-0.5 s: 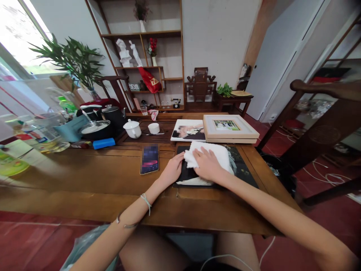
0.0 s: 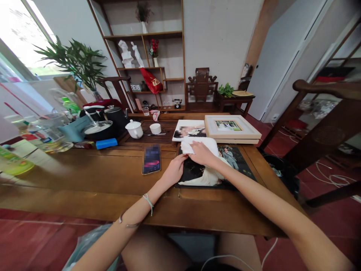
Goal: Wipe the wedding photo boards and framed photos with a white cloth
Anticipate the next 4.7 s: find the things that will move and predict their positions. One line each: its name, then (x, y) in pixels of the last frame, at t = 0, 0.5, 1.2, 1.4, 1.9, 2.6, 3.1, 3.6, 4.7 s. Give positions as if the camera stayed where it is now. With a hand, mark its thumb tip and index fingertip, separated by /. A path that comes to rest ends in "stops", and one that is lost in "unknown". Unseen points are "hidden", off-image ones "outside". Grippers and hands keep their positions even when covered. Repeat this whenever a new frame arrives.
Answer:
white cleaning cloth: (200, 148) (244, 163) (240, 150) (242, 157) (238, 169) (213, 179) (244, 159) (204, 174) (213, 160)
right hand: (190, 153)/(188, 148) (240, 179)/(223, 161) (235, 160)/(225, 146) (238, 170)/(223, 154) (239, 186)/(218, 167) (214, 200)/(193, 178) (234, 170)/(224, 153) (191, 192)/(185, 168) (203, 175)/(196, 157)

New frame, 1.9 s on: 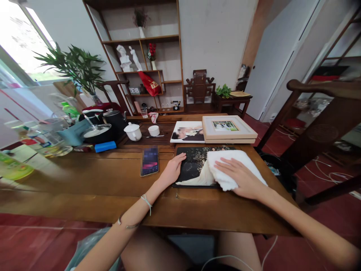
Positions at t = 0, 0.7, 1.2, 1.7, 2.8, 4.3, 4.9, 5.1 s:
white cleaning cloth: (235, 169) (210, 179) (240, 159) (201, 174) (209, 160) (212, 154) (222, 153) (203, 148)
right hand: (236, 185)/(215, 166) (211, 200)/(190, 178) (230, 169)/(221, 153) (188, 193)/(182, 169) (200, 175)/(193, 157) (205, 164)/(197, 151) (209, 154)/(208, 154) (192, 151)/(191, 150)

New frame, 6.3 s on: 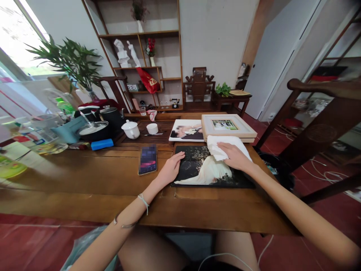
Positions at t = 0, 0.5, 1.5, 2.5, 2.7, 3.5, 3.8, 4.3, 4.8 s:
white cleaning cloth: (228, 149) (242, 187) (245, 176) (231, 159) (239, 178) (221, 148) (227, 167) (226, 173) (216, 149)
right hand: (226, 159)/(216, 146) (243, 203)/(222, 179) (244, 193)/(225, 170) (229, 173)/(215, 157) (241, 197)/(220, 173) (214, 158)/(208, 147) (224, 183)/(211, 165) (223, 189)/(210, 169) (210, 160)/(204, 147)

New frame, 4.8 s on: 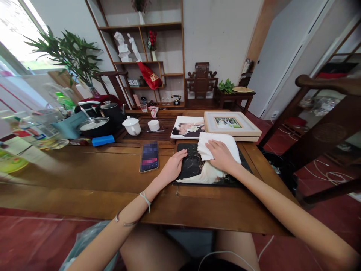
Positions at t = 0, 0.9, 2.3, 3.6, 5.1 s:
white cleaning cloth: (219, 148) (221, 153) (212, 146) (206, 148) (205, 147)
right hand: (213, 158)/(207, 145) (215, 166)/(207, 151) (206, 156)/(199, 144) (199, 160)/(195, 146) (199, 158)/(194, 145)

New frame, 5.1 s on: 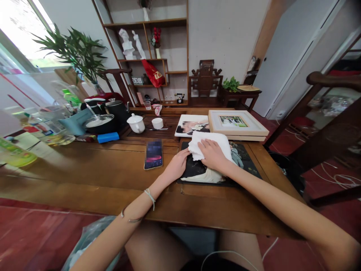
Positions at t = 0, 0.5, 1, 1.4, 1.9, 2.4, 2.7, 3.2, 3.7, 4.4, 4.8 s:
white cleaning cloth: (210, 146) (214, 158) (209, 180) (208, 151) (198, 141) (220, 144) (239, 146) (240, 181) (239, 145) (257, 183) (245, 156)
right hand: (203, 157)/(198, 144) (204, 172)/(200, 153) (198, 194)/(193, 173) (197, 159)/(198, 152) (189, 146)/(189, 143) (214, 151)/(210, 146) (234, 155)/(226, 146) (239, 198)/(220, 177) (234, 154)/(224, 143) (256, 201)/(234, 177) (243, 167)/(230, 153)

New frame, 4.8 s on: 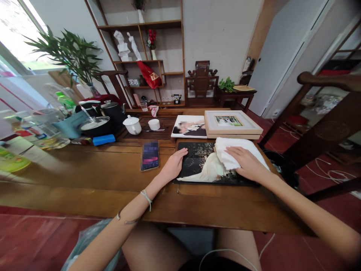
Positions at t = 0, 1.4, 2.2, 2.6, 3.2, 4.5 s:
white cleaning cloth: (240, 154) (248, 163) (249, 165) (250, 182) (232, 147) (229, 148)
right hand: (238, 166)/(225, 152) (247, 177)/(230, 161) (248, 181)/(231, 163) (249, 198)/(228, 177) (226, 157)/(217, 147) (224, 158)/(214, 148)

